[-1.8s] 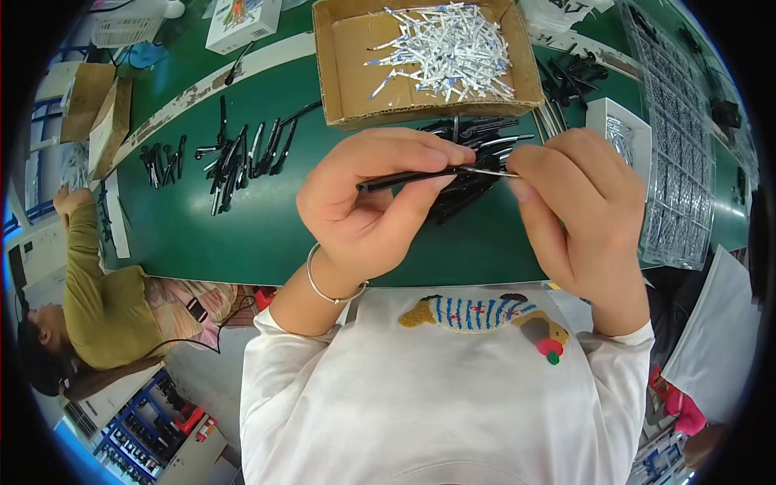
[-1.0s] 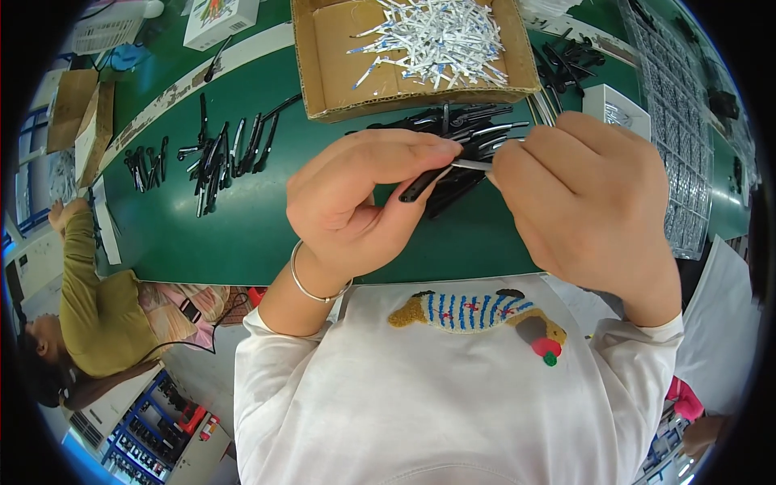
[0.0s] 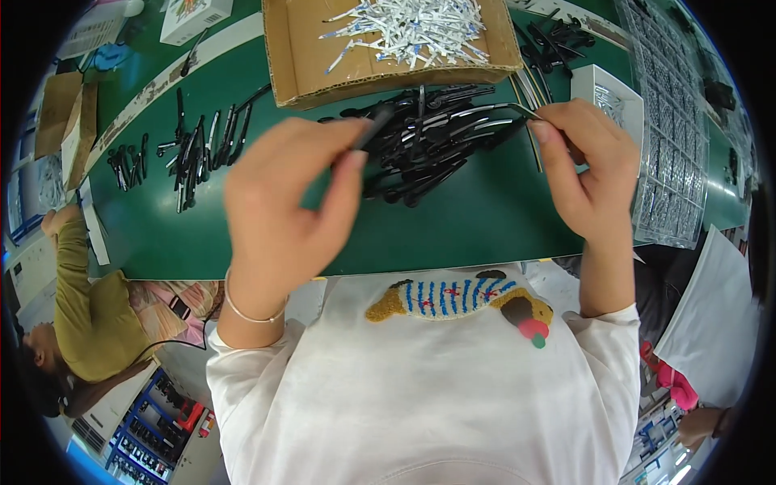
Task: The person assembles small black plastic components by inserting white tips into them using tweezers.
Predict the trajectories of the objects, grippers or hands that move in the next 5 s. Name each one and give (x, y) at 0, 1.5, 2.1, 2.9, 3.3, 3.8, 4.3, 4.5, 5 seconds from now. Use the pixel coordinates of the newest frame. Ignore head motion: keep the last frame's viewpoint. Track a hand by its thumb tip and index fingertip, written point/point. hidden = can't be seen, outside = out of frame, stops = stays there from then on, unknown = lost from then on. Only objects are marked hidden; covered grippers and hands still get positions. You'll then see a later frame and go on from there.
metal tweezers: (533, 116) (358, 90) (395, 127) (661, 103) (656, 105) (649, 109) (642, 114) (661, 141) (638, 148)
curved black plastic component: hidden (301, 135) (331, 141) (347, 118) (345, 118) (351, 113) (383, 71) (387, 76) (400, 87)
thin silver-white insert strip: hidden hidden hidden hidden hidden hidden (578, 84) (571, 96) (546, 132)
left hand: (348, 152)/(358, 129) (271, 161)/(282, 143) (298, 164)/(292, 145) (334, 128)/(328, 111) (328, 130)/(325, 113) (335, 129)/(331, 113) (357, 108)/(353, 79) (364, 107)/(358, 82) (379, 118)/(376, 92)
right hand: (540, 128)/(543, 126) (337, 130)/(316, 110) (370, 136)/(342, 125) (633, 84)/(633, 76) (596, 125)/(606, 123) (605, 126)/(613, 131) (594, 110)/(595, 104) (625, 129)/(626, 122) (565, 145)/(574, 121)

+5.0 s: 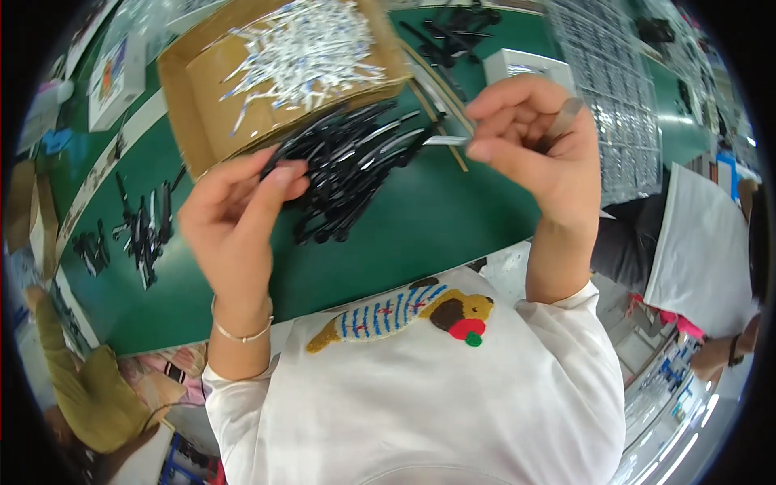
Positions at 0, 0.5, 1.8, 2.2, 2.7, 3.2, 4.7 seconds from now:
metal tweezers: (558, 127) (396, 201) (377, 173) (387, 189) (397, 197) (389, 124) (374, 255)
curved black plastic component: (298, 133) (303, 129) (296, 161) (296, 173) (295, 194) (292, 257) (299, 166)
thin silver-white insert strip: (449, 141) (313, 170) (296, 162) (298, 169) (296, 187) hidden (314, 139)
left hand: (280, 175)/(272, 150) (276, 168)/(280, 143) (278, 196)/(263, 176) (277, 198)/(264, 186) (278, 226)/(254, 204) (274, 180)/(273, 159) (303, 174)/(326, 161)
right hand: (473, 148)/(477, 120) (345, 165)/(334, 156) (336, 148)/(316, 133) (335, 153)/(319, 142) (324, 176)/(303, 155) (336, 154)/(328, 142) (346, 207)/(321, 200)

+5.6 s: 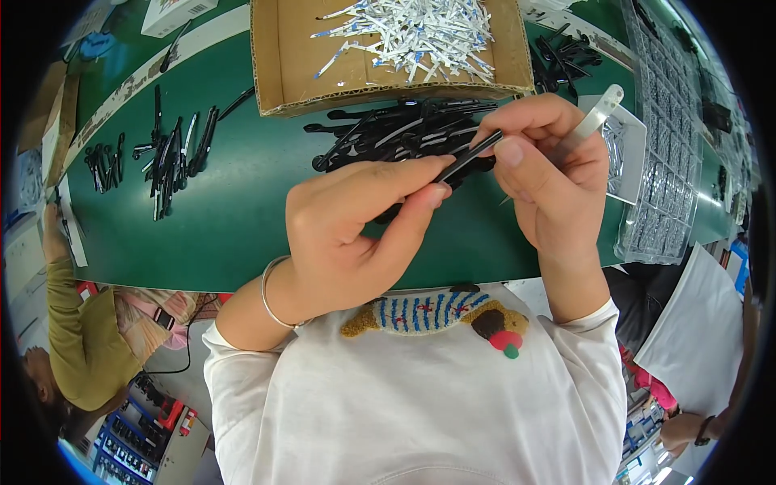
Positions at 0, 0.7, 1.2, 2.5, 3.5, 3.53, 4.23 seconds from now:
metal tweezers: (570, 143) (563, 145) (588, 165) (538, 124) (517, 143) (517, 148) (509, 143)
curved black plastic component: (449, 171) (452, 186) (451, 182) (434, 186) (422, 169) stops
thin silver-white insert strip: (473, 153) (474, 168) (476, 162) (454, 161) hidden hidden hidden
left hand: (421, 187)/(438, 157) (430, 200)/(452, 181) (435, 197)/(444, 167) (427, 199)/(437, 176) (423, 181)/(426, 183) (424, 180)/(426, 182) (416, 176)/(416, 169)
right hand: (506, 150)/(498, 117) (503, 160)/(491, 127) (500, 185)/(523, 144) (484, 144)/(473, 121) (438, 162)/(439, 151) (441, 161)/(441, 149) (434, 151)/(429, 151)

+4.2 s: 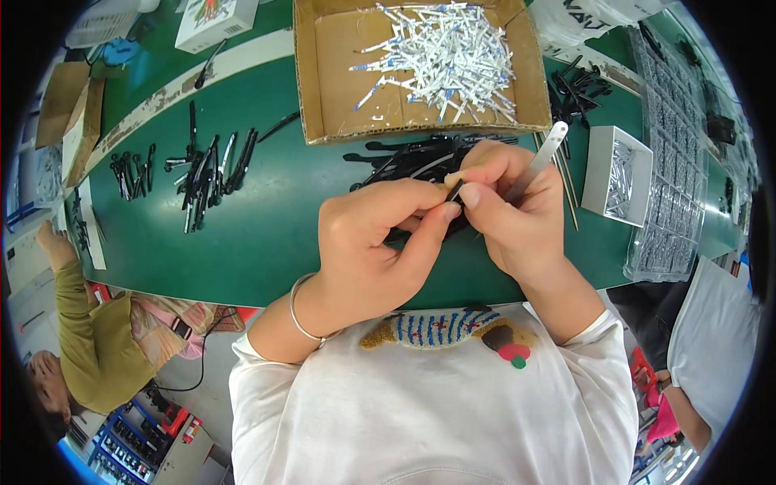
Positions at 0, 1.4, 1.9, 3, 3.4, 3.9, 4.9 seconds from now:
metal tweezers: (525, 179) (538, 248) (516, 265) hidden hidden (492, 225) (529, 252)
curved black plastic component: (447, 200) (429, 222) (434, 219) hidden hidden hidden (435, 202)
left hand: (444, 206)/(445, 201) (421, 216)/(435, 194) (412, 214)/(431, 189) (382, 219)/(397, 199) (380, 214)/(393, 196) (374, 217)/(387, 195) (413, 200)/(430, 176)
right hand: (461, 185)/(457, 185) (534, 266)/(540, 238) (509, 278)/(511, 265) (501, 218)/(493, 215) (481, 196)/(454, 196) (452, 213)/(464, 209) (479, 235)/(488, 232)

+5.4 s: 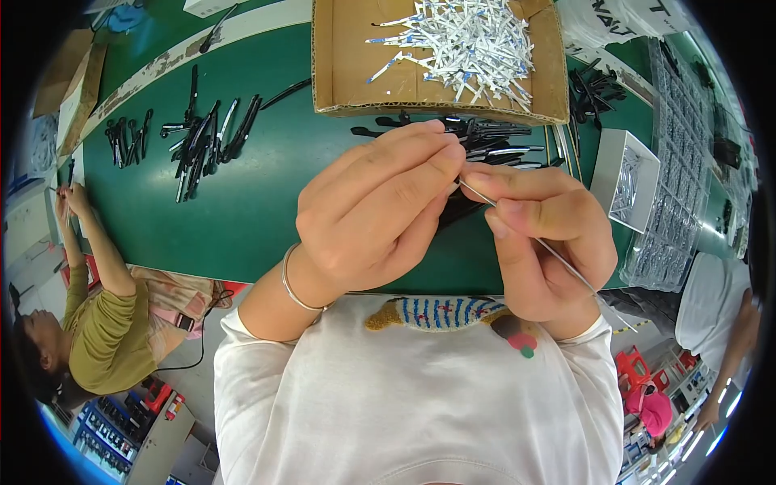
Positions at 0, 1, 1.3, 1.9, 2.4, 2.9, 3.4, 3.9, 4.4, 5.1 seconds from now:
metal tweezers: (543, 245) (558, 290) (545, 301) (539, 310) (523, 212) (505, 217) (509, 216) (501, 223) (508, 220) (487, 207)
curved black plastic component: (456, 181) (461, 172) (455, 180) (448, 183) (402, 217) (410, 231) (411, 233) (409, 234) (414, 238) (435, 230)
left hand: (431, 175)/(452, 150) (445, 180)/(455, 150) (450, 192)/(454, 168) (445, 191)/(454, 163) (421, 215)/(418, 194) (421, 222)/(432, 197) (425, 220)/(426, 200) (417, 218)/(418, 198) (420, 219)/(422, 203) (424, 201)/(441, 199)
right hand: (489, 210)/(505, 214) (478, 204)/(500, 189) (477, 204)/(497, 197) (465, 246)/(495, 186) (537, 219)/(540, 196) (511, 228)/(535, 204) (512, 226)/(537, 202) (514, 228)/(538, 208) (520, 227)/(544, 206) (516, 221)/(539, 216)

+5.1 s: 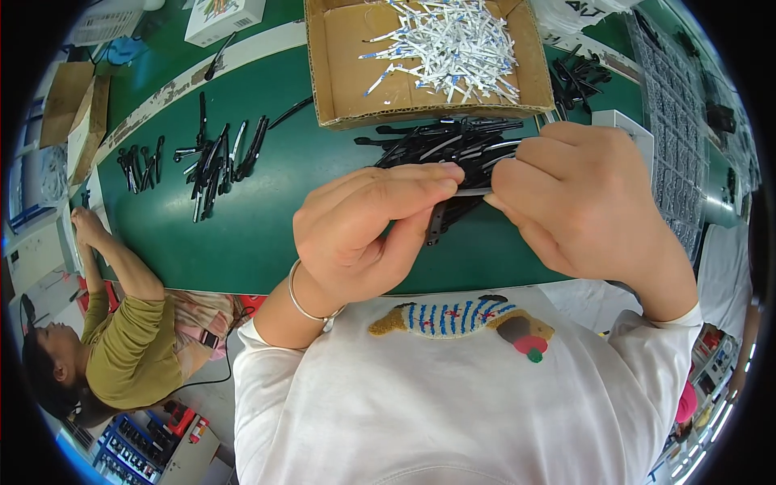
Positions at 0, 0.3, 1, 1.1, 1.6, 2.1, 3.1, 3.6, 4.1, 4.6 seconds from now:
metal tweezers: (485, 192) (494, 184) (523, 156) (525, 153) (551, 167) (537, 172) (567, 175) (547, 187) (500, 155) hidden
curved black plastic component: (438, 216) (409, 204) (457, 184) (466, 186) (464, 216) (452, 200) (306, 158) (259, 148) stops
curved black plastic component: hidden hidden hidden hidden (252, 174) (252, 174) (225, 154) (293, 167) (444, 155) (401, 127)
thin silver-white insert strip: hidden hidden (465, 173) (481, 171) (479, 197) hidden hidden hidden hidden hidden
left hand: (426, 192)/(440, 186) (417, 190)/(428, 176) (452, 199)/(441, 201) (459, 204)/(447, 211) (471, 226)/(463, 245) (445, 221)/(427, 227) (248, 168)/(243, 159) (305, 166)/(315, 159) (435, 168)/(446, 142) (410, 152)/(410, 134)
right hand: (514, 203)/(533, 194) (508, 189)/(527, 183) (471, 188)/(463, 157) (471, 189)/(464, 165) (510, 159)/(461, 182) (480, 187)/(440, 160) (553, 163)/(544, 144) (510, 170)/(499, 143) (492, 154)/(481, 142) (609, 133)/(611, 137)

